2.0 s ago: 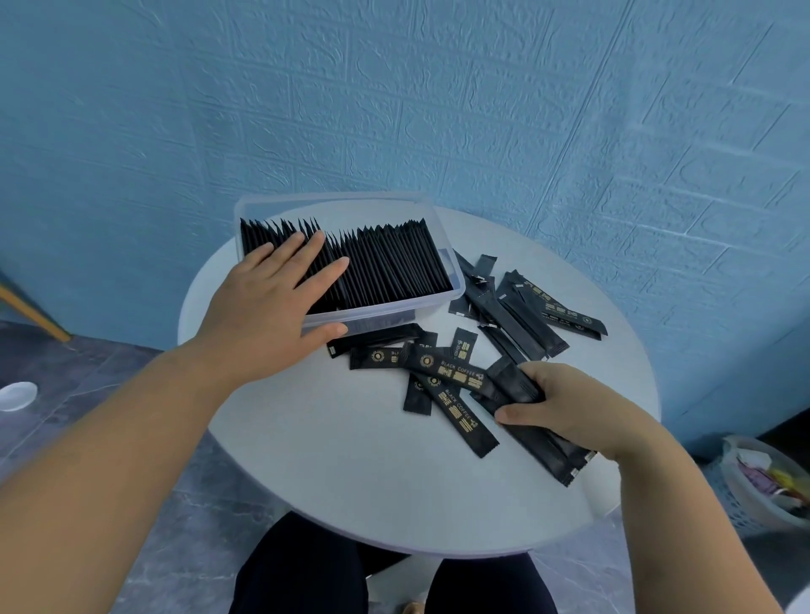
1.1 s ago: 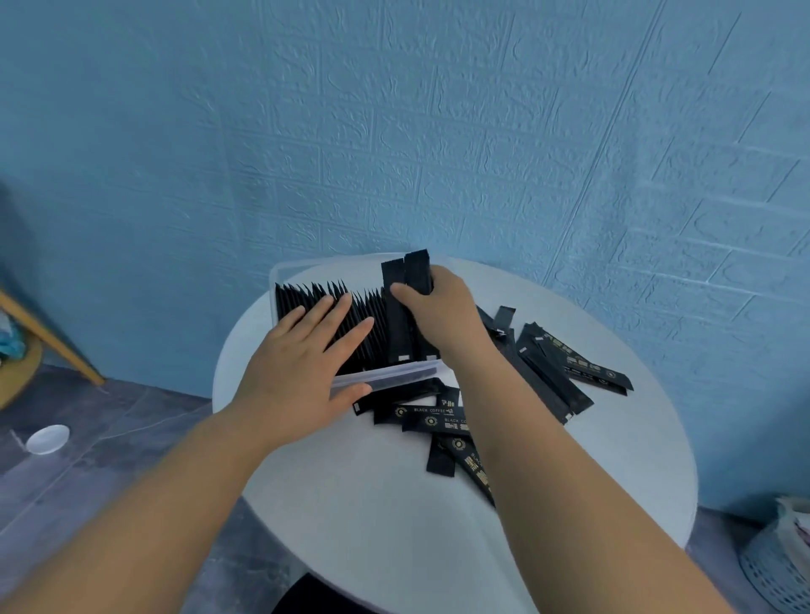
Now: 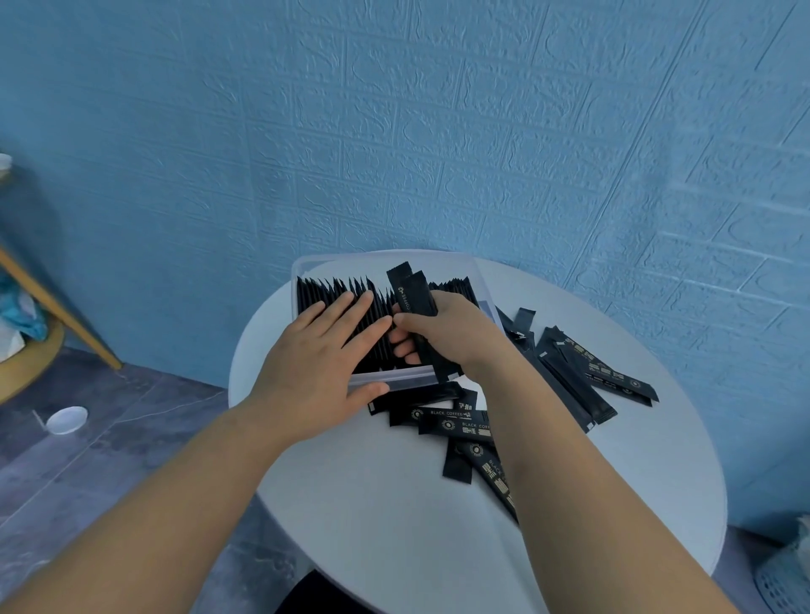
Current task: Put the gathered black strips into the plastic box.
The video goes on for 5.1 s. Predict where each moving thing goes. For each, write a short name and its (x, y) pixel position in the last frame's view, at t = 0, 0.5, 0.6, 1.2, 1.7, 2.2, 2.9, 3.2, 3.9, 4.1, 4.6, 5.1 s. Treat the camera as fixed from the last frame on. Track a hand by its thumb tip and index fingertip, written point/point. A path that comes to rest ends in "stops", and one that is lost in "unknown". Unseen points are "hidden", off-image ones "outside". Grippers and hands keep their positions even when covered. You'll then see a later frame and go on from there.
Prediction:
bunch of black sachets: (420, 317) (399, 296) (397, 295) (400, 298) (422, 291) (400, 320) hidden hidden hidden hidden hidden hidden
bunch of black sachets: (572, 384) (572, 384) (572, 384) (572, 384) (572, 384) (572, 384) (572, 384) (572, 384) (562, 377) (545, 391) (546, 416) (570, 434)
left hand: (380, 376)/(372, 320) (380, 375)/(370, 320) (380, 375)/(370, 320) (381, 375)/(372, 317) (381, 375)/(377, 326) (380, 376)/(376, 327) (383, 382)/(381, 328) (396, 400)/(400, 306) (398, 376)/(379, 321) stops
right hand: (397, 315)/(393, 316) (389, 304)/(406, 320) (392, 302)/(405, 316) (395, 304)/(413, 327) (407, 295)/(401, 306) (398, 314)/(403, 305) (393, 346)/(390, 333) (395, 350)/(391, 344) (538, 392)/(556, 353) (523, 423)/(523, 377) (506, 411)/(533, 369) (541, 410)/(553, 395)

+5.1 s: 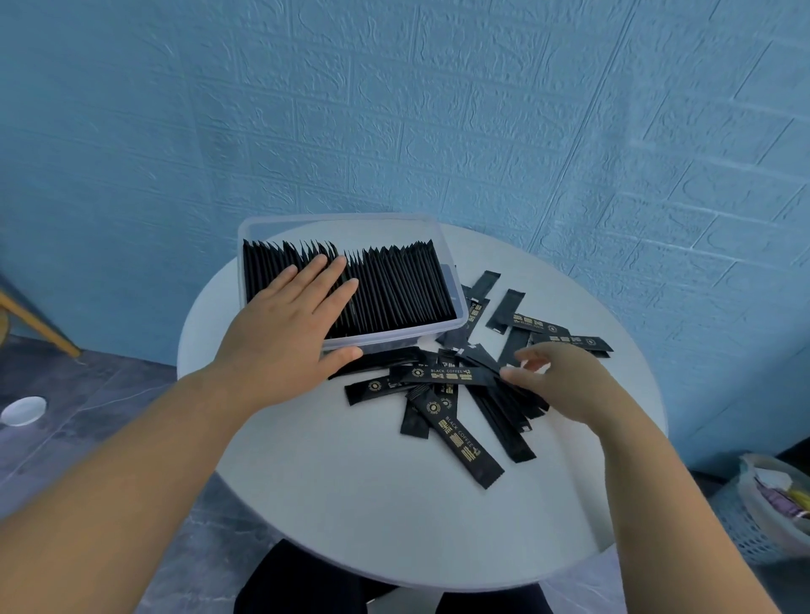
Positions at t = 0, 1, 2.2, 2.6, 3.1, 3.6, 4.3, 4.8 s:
bunch of black sachets: (523, 386) (516, 292) (365, 270) (378, 245) (367, 257) (358, 289) hidden hidden
right hand: (498, 366)/(511, 352) (492, 263)/(497, 287) (354, 292)/(359, 286) (367, 254)/(356, 274) (360, 273)/(370, 288) (357, 292)/(356, 293) (356, 304)/(366, 326) (391, 309)/(383, 302)

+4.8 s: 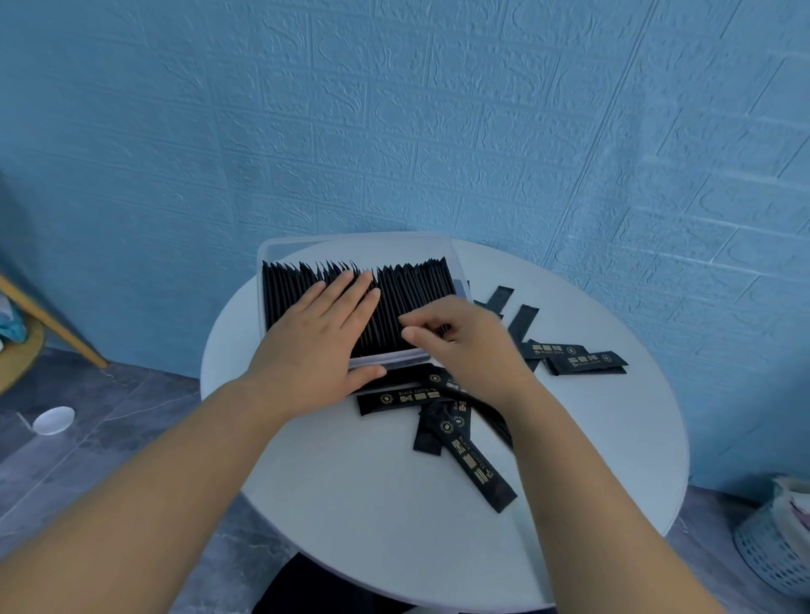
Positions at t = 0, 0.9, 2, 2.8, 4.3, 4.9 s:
bunch of black sachets: (470, 449) (485, 418) (498, 261) (396, 270) (399, 290) (402, 292)
left hand: (379, 366)/(359, 303) (397, 357)/(377, 272) (388, 361)/(374, 281) (381, 361)/(360, 299) (378, 369)/(373, 290) (378, 368)/(371, 294)
right hand: (406, 327)/(398, 319) (458, 432)/(485, 375) (480, 234)/(477, 241) (387, 264)/(385, 266) (382, 296)/(389, 274) (397, 295)/(403, 267)

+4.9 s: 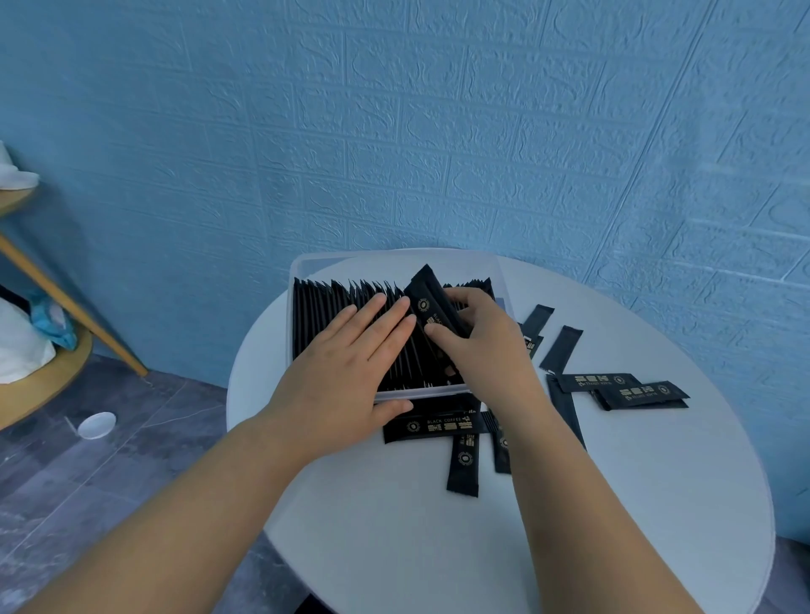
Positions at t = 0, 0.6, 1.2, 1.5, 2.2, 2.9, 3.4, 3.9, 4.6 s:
bunch of black sachets: (437, 317) (433, 326) (430, 322) (424, 322) (427, 333) hidden hidden hidden hidden
bunch of black sachets: (626, 391) (626, 391) (626, 391) (626, 391) (626, 391) (626, 391) (611, 405) (600, 414) (599, 424)
left hand: (408, 396)/(402, 316) (408, 395)/(405, 317) (408, 395)/(405, 316) (409, 394)/(406, 316) (422, 404)/(411, 309) (427, 395)/(416, 315) (427, 391)/(408, 317) (433, 380)/(405, 312) (424, 387)/(405, 311)
right hand: (430, 318)/(436, 288) (439, 318)/(434, 300) (445, 313)/(437, 308) (428, 328)/(434, 321) (418, 346)/(426, 337) (421, 350)/(421, 344) (573, 353)/(588, 327) (572, 440)/(590, 384) (568, 432)/(583, 398)

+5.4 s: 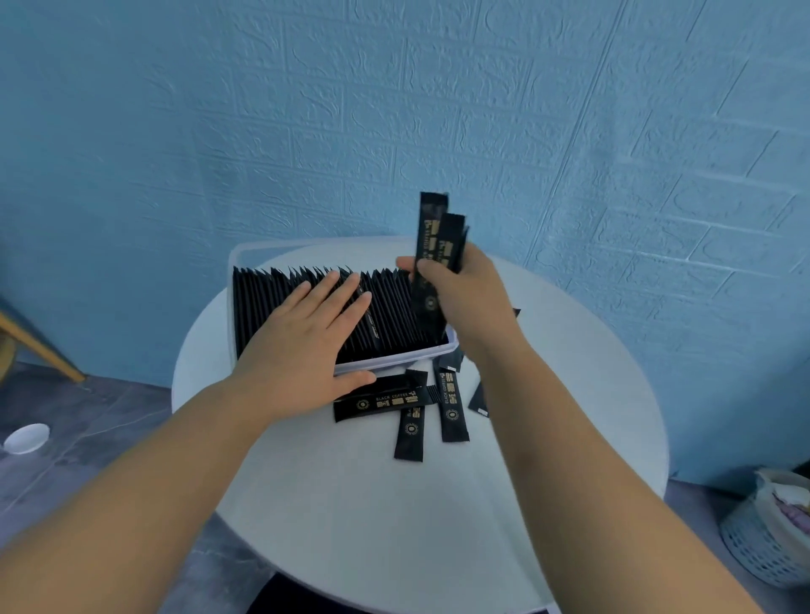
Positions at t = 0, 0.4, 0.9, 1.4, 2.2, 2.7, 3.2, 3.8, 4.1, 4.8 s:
bunch of black sachets: (437, 260) (385, 290) (387, 283) (389, 282) (394, 279) (400, 284) (395, 267) (385, 313) hidden hidden
left hand: (371, 364)/(353, 293) (370, 368)/(352, 297) (370, 368)/(352, 297) (369, 369)/(355, 295) (370, 366)/(355, 297) (370, 368)/(356, 295) (368, 369)/(364, 300) (371, 376)/(362, 305) (387, 381)/(382, 280) (382, 368)/(369, 292)
right hand: (420, 259)/(417, 243) (383, 307)/(395, 311) (378, 301)/(391, 310) (386, 306)/(398, 319) (392, 285)/(404, 301) (388, 289)/(405, 309) (404, 261)/(409, 296) (376, 320)/(381, 306) (379, 326)/(386, 303) (371, 330)/(373, 318)

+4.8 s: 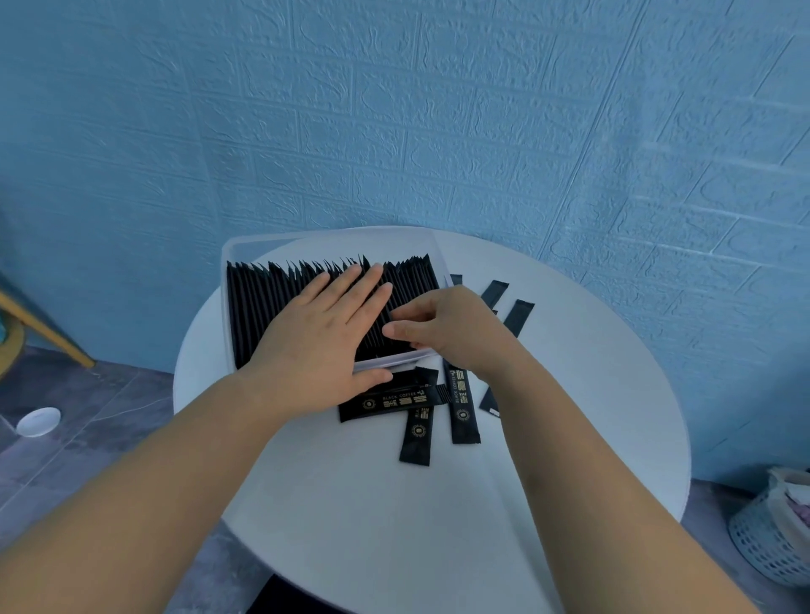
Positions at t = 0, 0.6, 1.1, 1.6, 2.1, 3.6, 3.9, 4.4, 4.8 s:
bunch of black sachets: (399, 398) (379, 402) (442, 440) (433, 415) (447, 282) (371, 279) (367, 291) (366, 314) hidden
clear plastic box: (338, 306) (307, 307) stops
left hand: (392, 367)/(379, 286) (357, 361)/(353, 267) (363, 362)/(352, 271) (363, 361)/(353, 271) (369, 363)/(354, 268) (358, 371)/(357, 282) (354, 375)/(358, 276) (366, 366)/(348, 269) (383, 370)/(370, 270)
right hand: (380, 327)/(383, 313) (382, 422)/(374, 370) (459, 510)/(431, 389) (422, 441)/(441, 421) (425, 281)/(422, 281) (376, 288)/(369, 275) (376, 294)/(376, 277) (372, 319)/(374, 291) (373, 324)/(372, 308)

